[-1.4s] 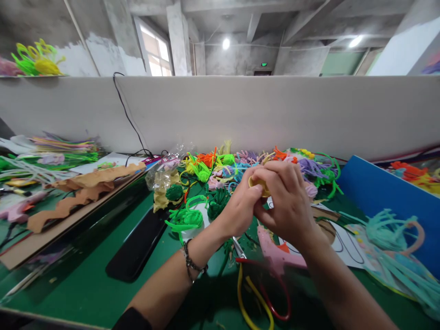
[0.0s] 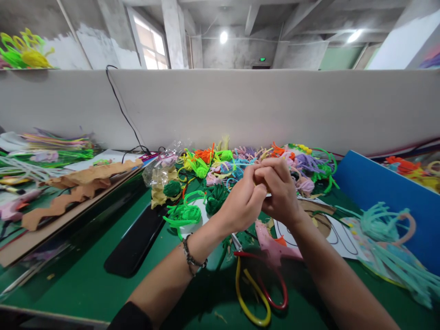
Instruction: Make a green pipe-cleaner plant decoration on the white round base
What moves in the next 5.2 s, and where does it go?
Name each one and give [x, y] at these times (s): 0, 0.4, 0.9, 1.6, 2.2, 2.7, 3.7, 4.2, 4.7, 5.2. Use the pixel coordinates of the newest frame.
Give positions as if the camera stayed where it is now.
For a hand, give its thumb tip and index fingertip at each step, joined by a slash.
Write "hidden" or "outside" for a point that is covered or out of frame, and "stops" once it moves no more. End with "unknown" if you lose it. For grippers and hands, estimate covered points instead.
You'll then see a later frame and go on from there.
small yellow cup-shaped piece: hidden [257, 179] [253, 175] [245, 177] [249, 179] [247, 180] [253, 173] [245, 176] [242, 176] [227, 190]
left hand: [261, 185]/[271, 172] [258, 184]/[268, 170] [257, 169]/[264, 166] [253, 174]/[254, 184] [252, 175]/[250, 187] [244, 173]/[247, 185] [255, 171]/[262, 177] [256, 174]/[252, 186] [248, 175]/[252, 183] [229, 186]/[239, 185]
right hand: [254, 186]/[257, 187] [253, 185]/[259, 187] [252, 182]/[243, 167] [251, 183]/[243, 168] [248, 189]/[241, 169] [246, 186]/[238, 171] [251, 182]/[246, 166] [251, 185]/[243, 169] [247, 186]/[239, 170] [256, 225]/[260, 222]

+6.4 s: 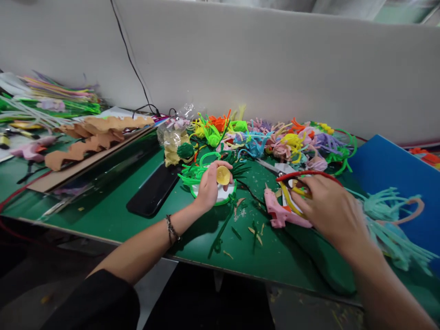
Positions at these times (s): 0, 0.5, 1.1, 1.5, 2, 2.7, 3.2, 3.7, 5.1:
small yellow cup-shaped piece: [223, 175] [227, 179] [230, 186] [231, 188] [228, 184] [231, 187] [232, 188] [232, 190] [231, 185]
scissors with red and yellow handles: [284, 179] [256, 201] [256, 202] [256, 204] [259, 201] [255, 203] [255, 204] [253, 206] [250, 206]
left hand: [216, 159]/[229, 170] [223, 164]/[232, 174] [227, 169]/[236, 185] [228, 170]/[238, 189] [222, 166]/[237, 175] [226, 167]/[231, 180] [231, 171]/[237, 186] [230, 174]/[236, 189] [229, 172]/[236, 184]
right hand: [295, 190]/[296, 190] [267, 202]/[266, 204] [272, 201]/[269, 198] [268, 206]/[267, 203] [268, 206]/[270, 209] [268, 204]/[268, 205] [273, 207]/[268, 205] [267, 209]/[267, 209] [261, 209]/[263, 213]

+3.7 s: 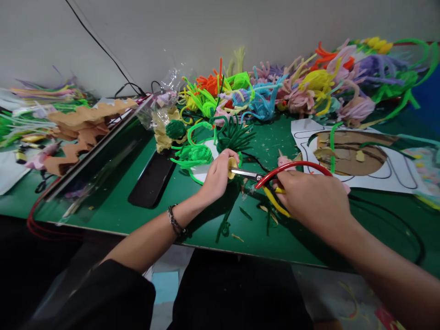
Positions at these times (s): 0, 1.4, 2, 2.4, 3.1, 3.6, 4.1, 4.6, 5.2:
left hand: [227, 147]/[238, 164] [223, 145]/[236, 158] [222, 145]/[234, 159] [219, 142]/[235, 157] [228, 151]/[238, 156] [222, 145]/[244, 160] [219, 146]/[238, 162] stops
right hand: [283, 182]/[284, 182] [275, 183]/[278, 187] [272, 184]/[272, 188] [280, 180]/[283, 184] [284, 184]/[284, 180] [282, 184]/[286, 186] [276, 185]/[279, 189] [275, 186]/[276, 191] [272, 186]/[273, 192]

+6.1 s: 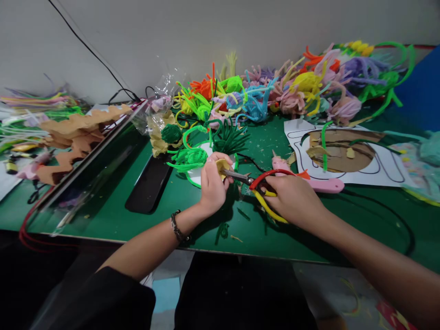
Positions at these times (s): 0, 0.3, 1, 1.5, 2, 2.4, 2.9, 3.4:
small yellow cup-shaped piece: [223, 168] [224, 168] [229, 167] [230, 168] [229, 168] [233, 168] [239, 164] [239, 164]
scissors with red and yellow handles: [256, 183] [257, 182] [266, 175] [268, 176] [267, 178] [264, 180] [291, 148] [313, 133]
left hand: [209, 150]/[229, 165] [213, 150]/[232, 164] [227, 146]/[237, 168] [228, 148]/[238, 170] [224, 150]/[237, 169] [223, 152]/[242, 167] [199, 138]/[221, 155] [206, 138]/[223, 201]
right hand: [262, 188]/[265, 193] [265, 187]/[267, 191] [274, 181]/[277, 172] [274, 181]/[278, 175] [270, 183]/[280, 181] [269, 184]/[277, 186] [289, 161]/[297, 169] [313, 148]/[317, 152]

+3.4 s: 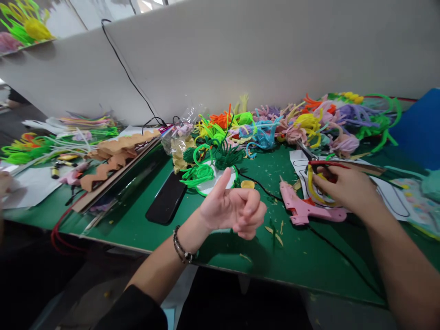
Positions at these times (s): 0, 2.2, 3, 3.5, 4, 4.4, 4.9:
scissors with red and yellow handles: [313, 165] [332, 178] stops
pink hot glue gun: [297, 206] hidden [309, 193] [269, 190] [239, 188] [238, 188] [231, 189]
dark green pipe-cleaner stem with leafy top: hidden hidden hidden hidden [169, 190] [182, 143] [190, 161]
left hand: [228, 165]/[241, 214] [217, 210]/[216, 214] [210, 206]/[217, 196] [212, 220]/[215, 206] [176, 197]/[184, 210] [186, 154]/[195, 170] [193, 166]/[200, 177]

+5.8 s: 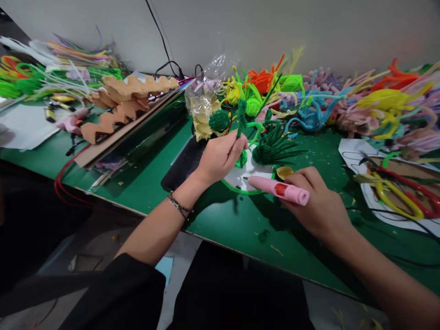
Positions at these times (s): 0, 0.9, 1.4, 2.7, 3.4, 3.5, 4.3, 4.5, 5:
pink hot glue gun: [282, 191] [272, 206] [284, 203] [286, 190] [286, 191] [286, 192] [365, 177] [366, 177] [374, 173]
dark green pipe-cleaner stem with leafy top: [241, 128] [252, 138] [250, 136] [252, 140] [252, 141] [254, 142] [256, 149] stops
left hand: [244, 138]/[246, 151] [253, 146]/[250, 160] [252, 145]/[250, 158] [254, 148]/[251, 159] [256, 150]/[252, 161] [259, 153]/[253, 163] [259, 159]/[255, 167] stops
right hand: [283, 187]/[283, 187] [301, 193]/[281, 199] [296, 191]/[287, 192] [285, 185]/[288, 191] [287, 188]/[289, 190] [289, 189]/[290, 191] [331, 176]/[357, 187] [333, 177]/[354, 184] [338, 175]/[369, 187]

